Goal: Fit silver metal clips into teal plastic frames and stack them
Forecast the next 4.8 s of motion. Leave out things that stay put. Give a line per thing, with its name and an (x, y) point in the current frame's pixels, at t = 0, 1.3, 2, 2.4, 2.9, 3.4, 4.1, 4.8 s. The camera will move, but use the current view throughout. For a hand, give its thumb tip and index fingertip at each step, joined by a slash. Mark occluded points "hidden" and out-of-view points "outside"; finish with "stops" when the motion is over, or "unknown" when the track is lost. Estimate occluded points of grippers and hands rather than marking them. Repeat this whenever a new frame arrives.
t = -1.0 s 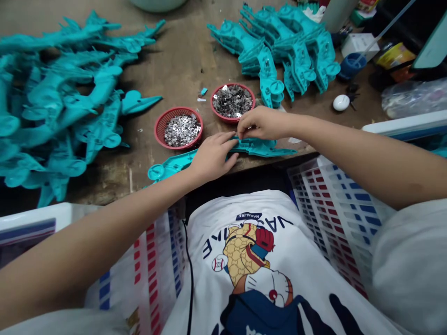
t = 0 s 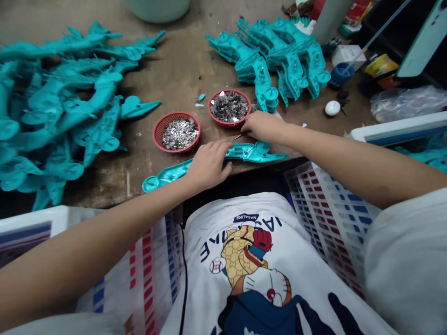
teal plastic frame: (220, 154) (224, 155) (220, 155) (219, 157) (217, 158) (216, 158) (224, 155) (214, 162)
thin metal rod: hidden (238, 148) (236, 139) (234, 132) (238, 131) (238, 127) (247, 137) (251, 126)
left hand: (229, 163)/(233, 150) (227, 163)/(235, 145) (226, 161)/(234, 139) (227, 161)/(234, 149) (227, 162)/(234, 149) (227, 161)/(234, 149) (229, 150)/(231, 131) (184, 180)/(180, 174)

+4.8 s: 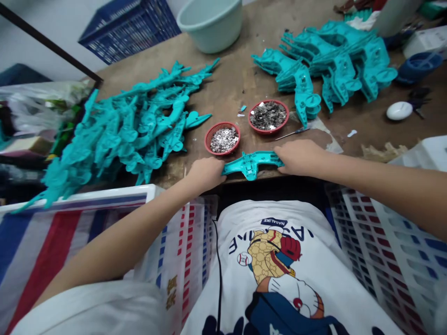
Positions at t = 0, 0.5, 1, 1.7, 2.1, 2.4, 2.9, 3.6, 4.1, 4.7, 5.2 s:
teal plastic frame: (249, 164) (249, 155) (249, 154) (249, 154) (251, 161) (252, 161) hidden hidden hidden hidden hidden
teal plastic frame: hidden hidden hidden (248, 144) (248, 150) (249, 153) (254, 159) stops
small silver metal clip: hidden hidden hidden hidden hidden hidden hidden (270, 103) (284, 144) hidden hidden
left hand: (223, 177)/(220, 171) (177, 128)/(158, 123) (146, 111)/(130, 118) (198, 170)/(198, 154) (218, 170)/(207, 149) (223, 170)/(211, 160) (234, 173)/(228, 167) (238, 171)/(236, 163) (238, 170)/(234, 167) (237, 170)/(233, 164) (237, 170)/(232, 162)
right hand: (280, 168)/(279, 157) (271, 159)/(271, 138) (275, 134)/(284, 129) (283, 149)/(284, 133) (275, 157)/(281, 144) (282, 162)/(279, 146) (272, 112)/(270, 115) (273, 102)/(271, 103) (284, 150)/(282, 147) (289, 147)/(282, 150) (284, 152)/(281, 155)

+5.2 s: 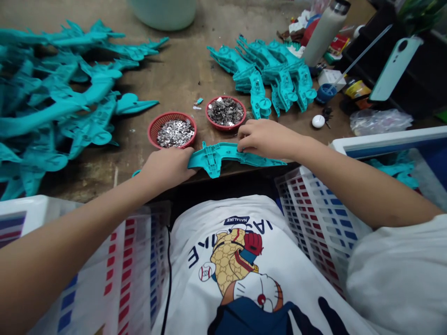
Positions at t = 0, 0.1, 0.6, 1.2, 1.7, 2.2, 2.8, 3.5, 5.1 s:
teal plastic frame: (212, 157) (212, 158) (212, 157) (212, 157) (211, 157) (211, 157) (212, 158) (206, 158) (203, 158)
left hand: (194, 170)/(188, 161) (194, 170)/(187, 161) (195, 169)/(188, 160) (196, 169)/(189, 160) (196, 169)/(189, 160) (194, 170)/(189, 162) (196, 170)/(190, 163) (184, 170)/(182, 163) (177, 174)/(170, 167)

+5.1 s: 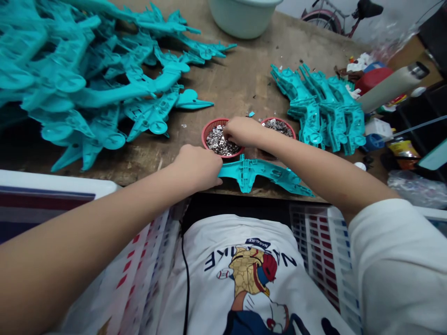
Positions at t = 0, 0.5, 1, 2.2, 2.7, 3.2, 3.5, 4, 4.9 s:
left hand: (218, 181)/(211, 171) (221, 179)/(217, 170) (230, 178)/(228, 167) (235, 175)/(230, 165) (231, 175)/(227, 161) (229, 174)/(228, 161) (228, 177)/(227, 161) (229, 182)/(228, 164) (225, 176)/(231, 165)
right hand: (232, 136)/(227, 139) (234, 134)/(224, 133) (273, 153)/(268, 156) (281, 160)/(270, 161) (276, 163)/(269, 166) (284, 170)/(278, 166) (282, 181)/(274, 166) (268, 153)/(258, 153) (240, 146)/(242, 143)

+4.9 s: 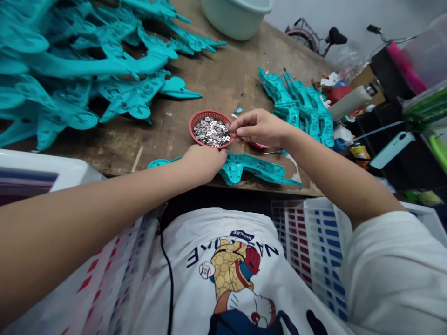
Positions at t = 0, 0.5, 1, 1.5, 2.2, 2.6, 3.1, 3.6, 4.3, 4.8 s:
teal plastic frame: (234, 167) (229, 163) (227, 162) (226, 161) (225, 161) (240, 161) (235, 159) stops
thin metal rod: (273, 153) (270, 152) (268, 151) (266, 151) (255, 158) (257, 159) (257, 160) (257, 159) (270, 149) (271, 143)
small silver metal clip: (230, 132) (258, 158) hidden hidden hidden hidden hidden hidden hidden hidden
left hand: (211, 168)/(218, 158) (212, 170)/(215, 155) (215, 171)/(213, 156) (216, 169)/(212, 155) (213, 170)/(213, 155) (247, 179)/(251, 151) (241, 174)/(250, 152) (241, 172)/(251, 150) (241, 172)/(248, 156) (242, 172)/(248, 158)
right hand: (230, 135)/(231, 134) (259, 159)/(255, 162) (256, 161)/(251, 163) (269, 141)/(272, 144) (266, 161)/(260, 161) (265, 161)/(261, 164) (262, 160)/(258, 163) (267, 160)/(261, 161) (264, 146)/(262, 142) (265, 152)/(259, 147)

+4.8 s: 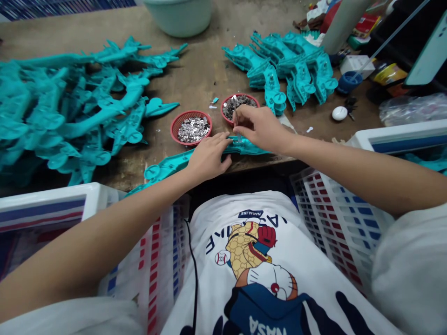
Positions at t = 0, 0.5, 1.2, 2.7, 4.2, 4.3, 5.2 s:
thin metal rod: (236, 118) (244, 90) hidden hidden hidden hidden hidden
small screwdriver with pale handle: hidden hidden (253, 101) (244, 117) (243, 141) (242, 128) (239, 127)
right hand: (235, 129)/(230, 127) (246, 111)/(236, 103) (235, 112)/(246, 122) (235, 128)/(240, 137) (233, 144)/(238, 149) (233, 135)/(240, 142) (230, 134)/(240, 141)

